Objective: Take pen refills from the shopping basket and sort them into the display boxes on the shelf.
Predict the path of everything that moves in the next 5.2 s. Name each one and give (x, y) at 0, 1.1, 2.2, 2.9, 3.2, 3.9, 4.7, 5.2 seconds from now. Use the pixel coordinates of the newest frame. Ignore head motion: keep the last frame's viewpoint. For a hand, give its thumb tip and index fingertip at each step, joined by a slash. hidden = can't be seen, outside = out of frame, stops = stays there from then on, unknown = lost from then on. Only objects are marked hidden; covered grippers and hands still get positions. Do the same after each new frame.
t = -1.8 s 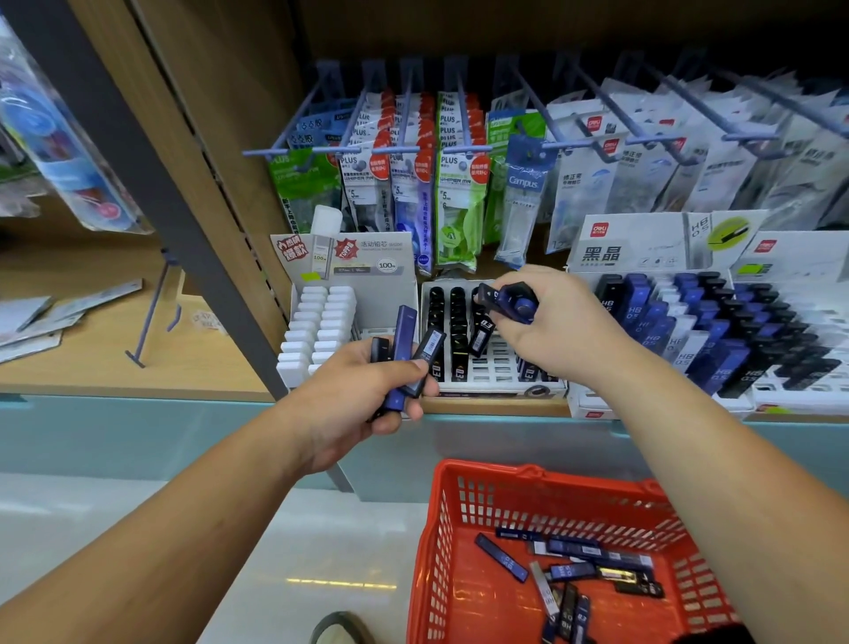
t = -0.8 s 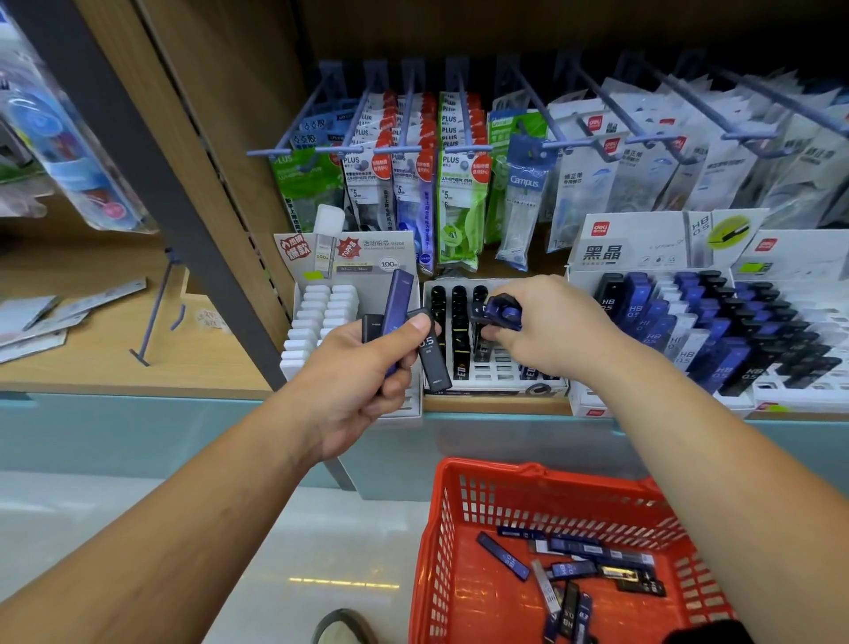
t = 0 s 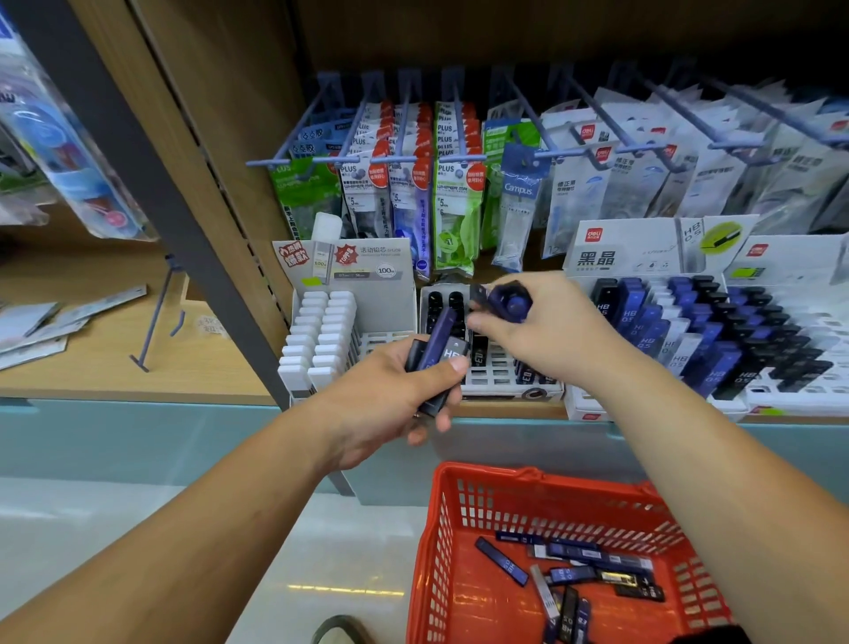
bunch of black and blue refill cases: (435, 359) (450, 376) (436, 345) (478, 367) (515, 387) (530, 370) (425, 363) (425, 367)
bunch of blue refill cases: (509, 303) (558, 349) (592, 393) (613, 386) (636, 372) (630, 353) (592, 313) (564, 301)
slim blue 2B refill case: hidden hidden (475, 377) (518, 399) (541, 387) (596, 359) (528, 334) (503, 326)
white HB refill case: hidden (573, 411) (608, 458) (617, 437) (606, 390) (595, 402) hidden hidden
left hand: (468, 362)/(456, 372) (490, 381)/(496, 374) (475, 329)/(474, 335) (528, 358)/(526, 363) (577, 375)/(556, 374) (580, 381)/(566, 400) (482, 382)/(470, 367) (476, 360)/(457, 374)
right hand: (467, 315)/(478, 316) (499, 294)/(500, 315) (529, 334)/(514, 367) (584, 300)/(577, 343) (606, 302)/(590, 307) (613, 277)/(582, 320) (539, 318)/(546, 310) (520, 310)/(524, 300)

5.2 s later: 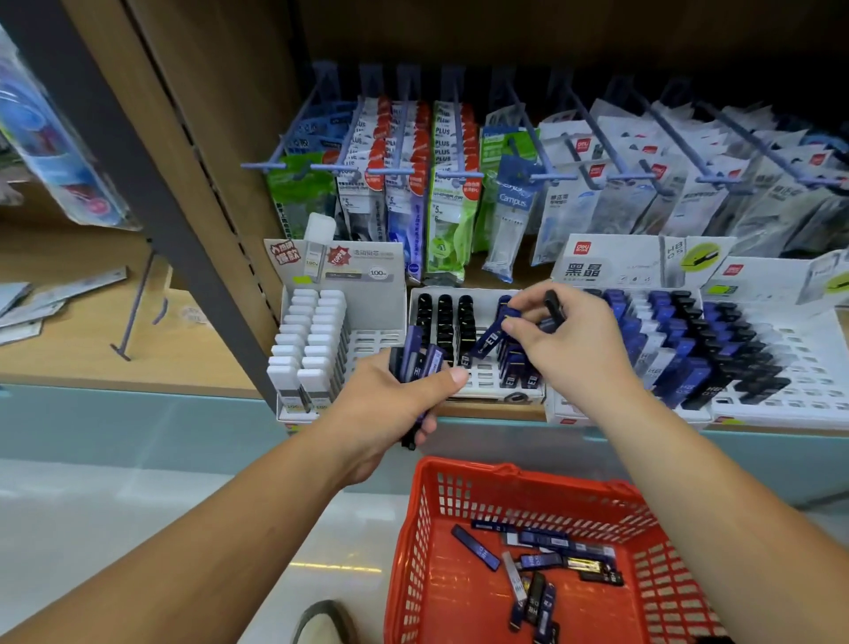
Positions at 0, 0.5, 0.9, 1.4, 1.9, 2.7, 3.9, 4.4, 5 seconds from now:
bunch of black and blue refill cases: (414, 372) (437, 345) (428, 347) (427, 344) (453, 361) (415, 342) (552, 332) (649, 347) (666, 354)
bunch of blue refill cases: (550, 313) (525, 276) (514, 286) (543, 305) (538, 359) (592, 373) (719, 433) (780, 432) (758, 394)
slim blue 2B refill case: (491, 335) (489, 302) (487, 310) stops
white HB refill case: hidden hidden hidden (543, 342) (520, 353) (489, 348) (586, 378) (653, 388) (656, 386)
black HB refill case: hidden hidden hidden hidden (544, 365) (590, 337) (734, 425) (799, 426) (796, 401)
left hand: (463, 368)/(444, 379) (483, 344)/(461, 348) (474, 356)/(453, 350) (460, 362)/(454, 346) (506, 381)/(488, 380) (462, 349)/(459, 341) (584, 347)/(583, 341) (663, 358)/(645, 361) (672, 360)/(663, 364)
right hand: (508, 319)/(512, 311) (497, 296)/(498, 287) (492, 305)/(493, 303) (493, 276)/(495, 278) (536, 289)/(502, 288) (530, 342)/(532, 349) (688, 376)/(660, 383) (753, 381)/(717, 392) (742, 409)/(722, 407)

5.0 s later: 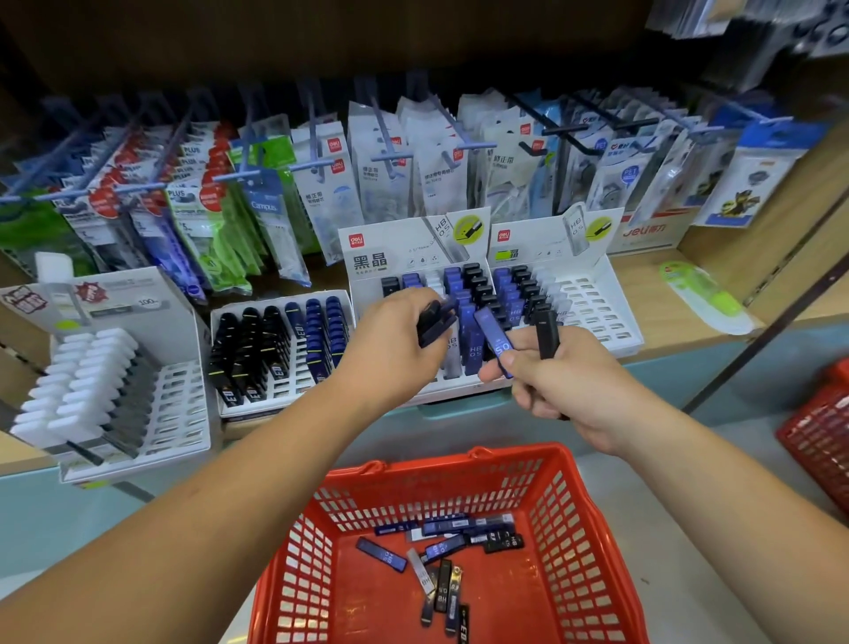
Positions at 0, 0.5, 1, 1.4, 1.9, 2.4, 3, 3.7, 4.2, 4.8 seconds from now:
bunch of black and blue refill cases: (435, 321) (436, 335) (391, 350) (384, 328) (337, 324) (323, 351) (300, 346) (305, 347) (280, 395) (286, 384)
bunch of blue refill cases: (517, 340) (545, 324) (508, 350) (497, 375) (465, 367) (487, 293) (420, 275) (386, 267) (394, 293) (398, 352)
black HB refill case: (548, 339) (564, 323) (531, 358) (512, 378) (431, 341) (407, 331) (394, 313) (374, 315) stops
blue HB refill case: hidden hidden hidden hidden hidden hidden (319, 319) (331, 326) (355, 344) (383, 359)
left hand: (442, 326)/(433, 332) (446, 347)/(427, 352) (437, 349)/(432, 345) (436, 333)/(412, 341) (387, 339)/(365, 340) (372, 362)/(354, 360) (347, 334)/(329, 353) (352, 362)/(329, 364) (315, 341)/(332, 369) (284, 316)/(324, 377)
right hand: (508, 356)/(495, 359) (512, 331)/(512, 332) (496, 321)/(482, 323) (464, 350)/(448, 350) (427, 384)/(434, 382) (434, 310)/(443, 298) (397, 298)/(396, 287) (346, 273)/(373, 294) (358, 288)/(363, 322) (384, 308)/(365, 333)

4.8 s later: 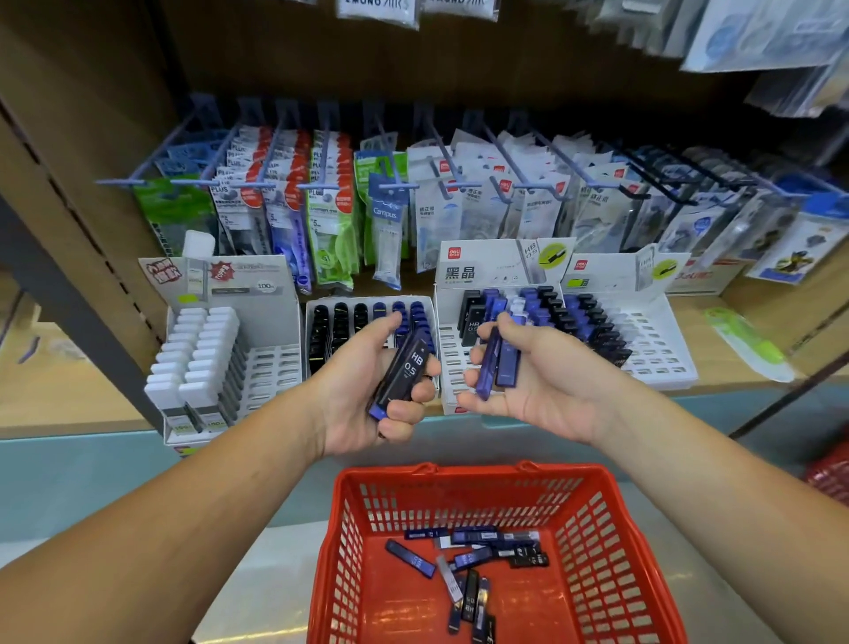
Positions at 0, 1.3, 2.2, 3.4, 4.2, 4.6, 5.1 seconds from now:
bunch of black and blue refill cases: (401, 376) (412, 387) (400, 330) (441, 380) (432, 382) (463, 402) (567, 450)
bunch of blue refill cases: (503, 359) (496, 336) (489, 366) (541, 323) (523, 332) (612, 321) (703, 391)
blue HB refill case: (488, 364) hidden hidden (509, 349) stops
left hand: (404, 314)/(438, 373) (445, 342)/(442, 352) (426, 308)/(423, 310) (481, 370)/(463, 381) (455, 337)/(449, 371) (486, 367)/(495, 396) (614, 382)/(615, 446)
right hand: (494, 317)/(474, 338) (453, 336)/(469, 352) (441, 391)/(441, 387) (523, 334)/(514, 325) (511, 339)/(503, 335) (570, 304)/(595, 347) (627, 386)/(631, 414)

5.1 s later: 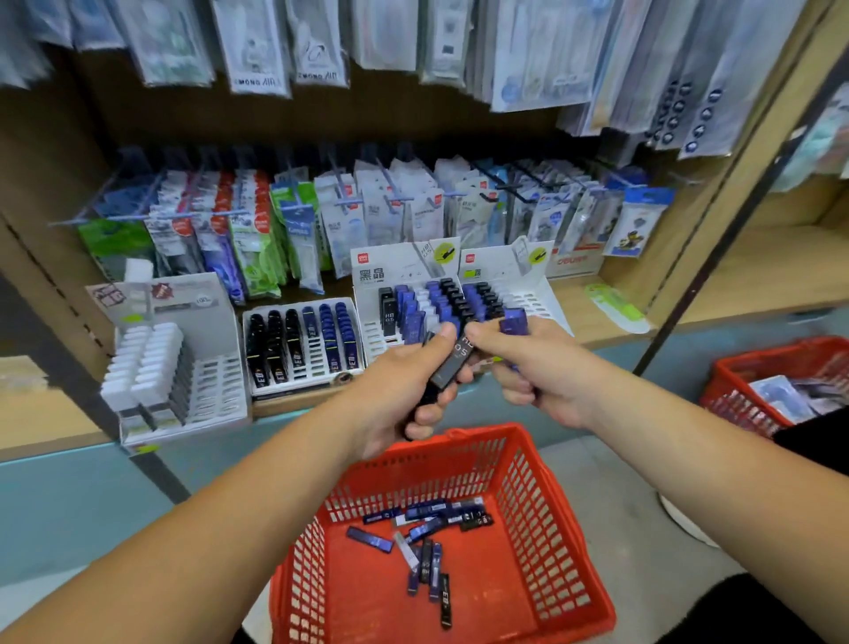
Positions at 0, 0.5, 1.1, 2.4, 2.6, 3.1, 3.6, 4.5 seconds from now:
bunch of black and blue refill cases: (432, 378) (407, 368) (485, 303) (514, 267) (515, 267) (509, 270) (502, 269) (523, 280)
bunch of blue refill cases: (513, 323) (551, 264) (556, 268) (586, 281) (586, 278) (566, 267) (542, 272) (567, 289)
black HB refill case: (454, 361) (508, 304) (522, 301) (545, 298) (544, 294) (529, 279) (517, 286) (514, 287)
black HB refill case: hidden (415, 383) (490, 314) (512, 286) (509, 286) (509, 285) (509, 285) hidden
left hand: (455, 325)/(467, 372) (423, 370)/(435, 349) (496, 293)/(493, 309) (515, 276)/(517, 272) (510, 277)/(514, 272) (511, 278)/(509, 280) (505, 281)/(498, 285) (516, 272)/(521, 266)
right hand: (468, 328)/(474, 347) (522, 280)/(523, 284) (527, 275)/(529, 278) (556, 279)/(558, 284) (556, 276)/(557, 280) (538, 270)/(542, 270) (523, 279)/(519, 270) (551, 281)/(547, 277)

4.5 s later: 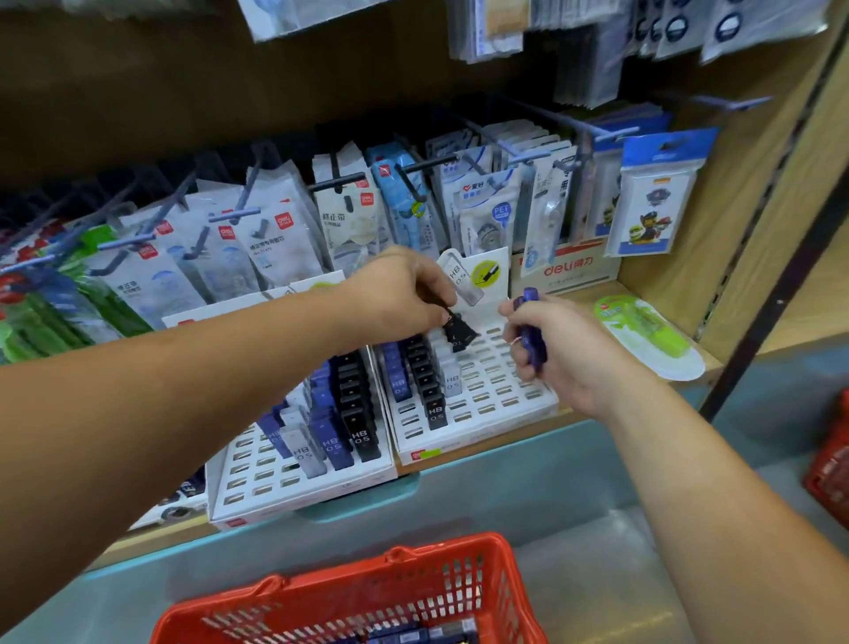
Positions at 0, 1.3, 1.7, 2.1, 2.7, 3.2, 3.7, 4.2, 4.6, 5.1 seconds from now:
bunch of black and blue refill cases: (454, 325) hidden (454, 346) (454, 346) (454, 346) (454, 346) (454, 346) hidden hidden hidden
bunch of blue refill cases: (531, 332) (519, 339) (484, 364) (431, 366) (409, 394) (405, 400) (406, 395) (406, 395) hidden hidden
blue HB refill case: hidden (434, 340) (379, 373) (395, 396) (392, 395) (386, 395) (348, 426) hidden hidden hidden
left hand: (442, 312)/(451, 302) (436, 358)/(435, 352) (385, 354)/(384, 362) (391, 383)/(394, 367) (390, 376)/(386, 376) (366, 369)/(393, 373) (265, 569)/(284, 562) outside outside outside
right hand: (506, 319)/(501, 312) (486, 286)/(454, 335) (457, 337)/(459, 350) (438, 366)/(442, 344) (408, 395)/(406, 391) (407, 394)/(391, 378) (332, 510)/(371, 495) outside outside outside

